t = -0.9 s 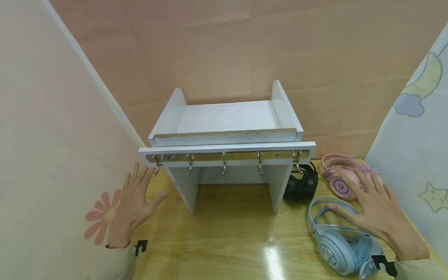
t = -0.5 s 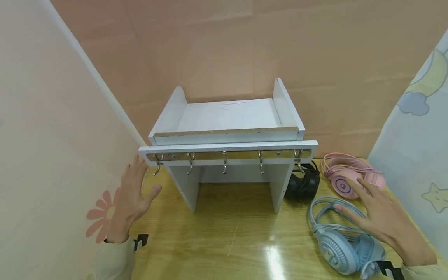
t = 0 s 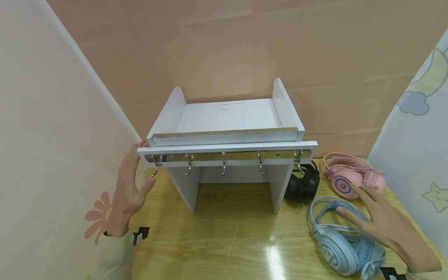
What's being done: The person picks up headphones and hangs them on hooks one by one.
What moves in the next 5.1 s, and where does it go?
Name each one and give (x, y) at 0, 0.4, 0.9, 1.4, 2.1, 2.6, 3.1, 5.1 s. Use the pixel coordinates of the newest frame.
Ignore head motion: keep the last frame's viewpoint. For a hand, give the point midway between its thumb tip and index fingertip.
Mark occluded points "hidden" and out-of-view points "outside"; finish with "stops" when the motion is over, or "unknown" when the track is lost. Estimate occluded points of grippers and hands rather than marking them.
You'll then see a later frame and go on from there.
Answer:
left hand: (150, 162) (144, 154) (152, 135) (160, 132) (153, 134) stops
right hand: (353, 200) (353, 201) (356, 202) (361, 203) (364, 209) (365, 208) (366, 215) (364, 215)

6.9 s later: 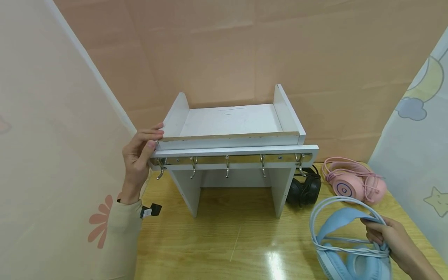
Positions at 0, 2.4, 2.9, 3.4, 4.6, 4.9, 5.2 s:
light blue headphones: (350, 245) hidden hidden (334, 226) (312, 224) (307, 223) (297, 222)

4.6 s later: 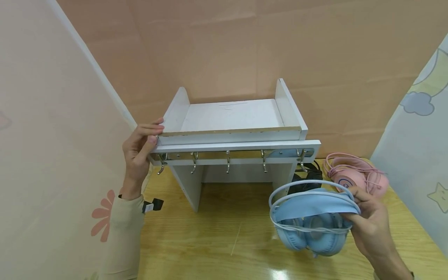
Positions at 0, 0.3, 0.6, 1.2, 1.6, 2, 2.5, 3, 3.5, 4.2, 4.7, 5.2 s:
light blue headphones: (313, 220) (308, 219) (297, 218) (282, 215) (274, 213) (267, 212) (257, 213) (249, 214) (244, 214) (233, 216) (226, 216) (219, 217)
right hand: (345, 206) (338, 204) (329, 204) (310, 203) (302, 201) (293, 200) (282, 200) (272, 200) (267, 201) (255, 202) (246, 203) (238, 203)

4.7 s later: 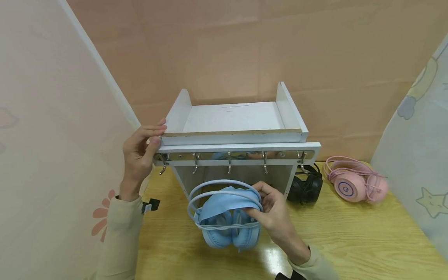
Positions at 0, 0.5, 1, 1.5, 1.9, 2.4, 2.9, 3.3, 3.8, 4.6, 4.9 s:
light blue headphones: (227, 216) (220, 217) (214, 216) (209, 213) (206, 211) (201, 210) (195, 209) (191, 208) (187, 206) (184, 205) (183, 205)
right hand: (247, 204) (239, 203) (233, 202) (228, 201) (224, 199) (219, 199) (211, 199) (209, 199) (207, 198) (200, 197) (200, 196)

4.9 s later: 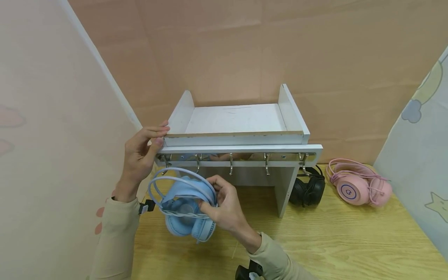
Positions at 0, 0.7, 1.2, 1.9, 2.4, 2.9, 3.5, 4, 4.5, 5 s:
light blue headphones: (185, 205) (185, 204) (185, 201) (182, 202) (179, 202) (177, 200) stops
right hand: (201, 196) (198, 195) (197, 193) (194, 193) (193, 194) (190, 195) (189, 190) (190, 189) (193, 192) (205, 199)

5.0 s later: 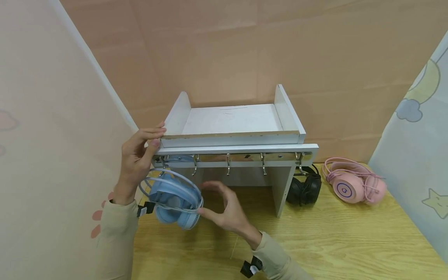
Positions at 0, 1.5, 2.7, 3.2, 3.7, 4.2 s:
right hand: (202, 200) (264, 207) (296, 199) (308, 189) (317, 179) (322, 171)

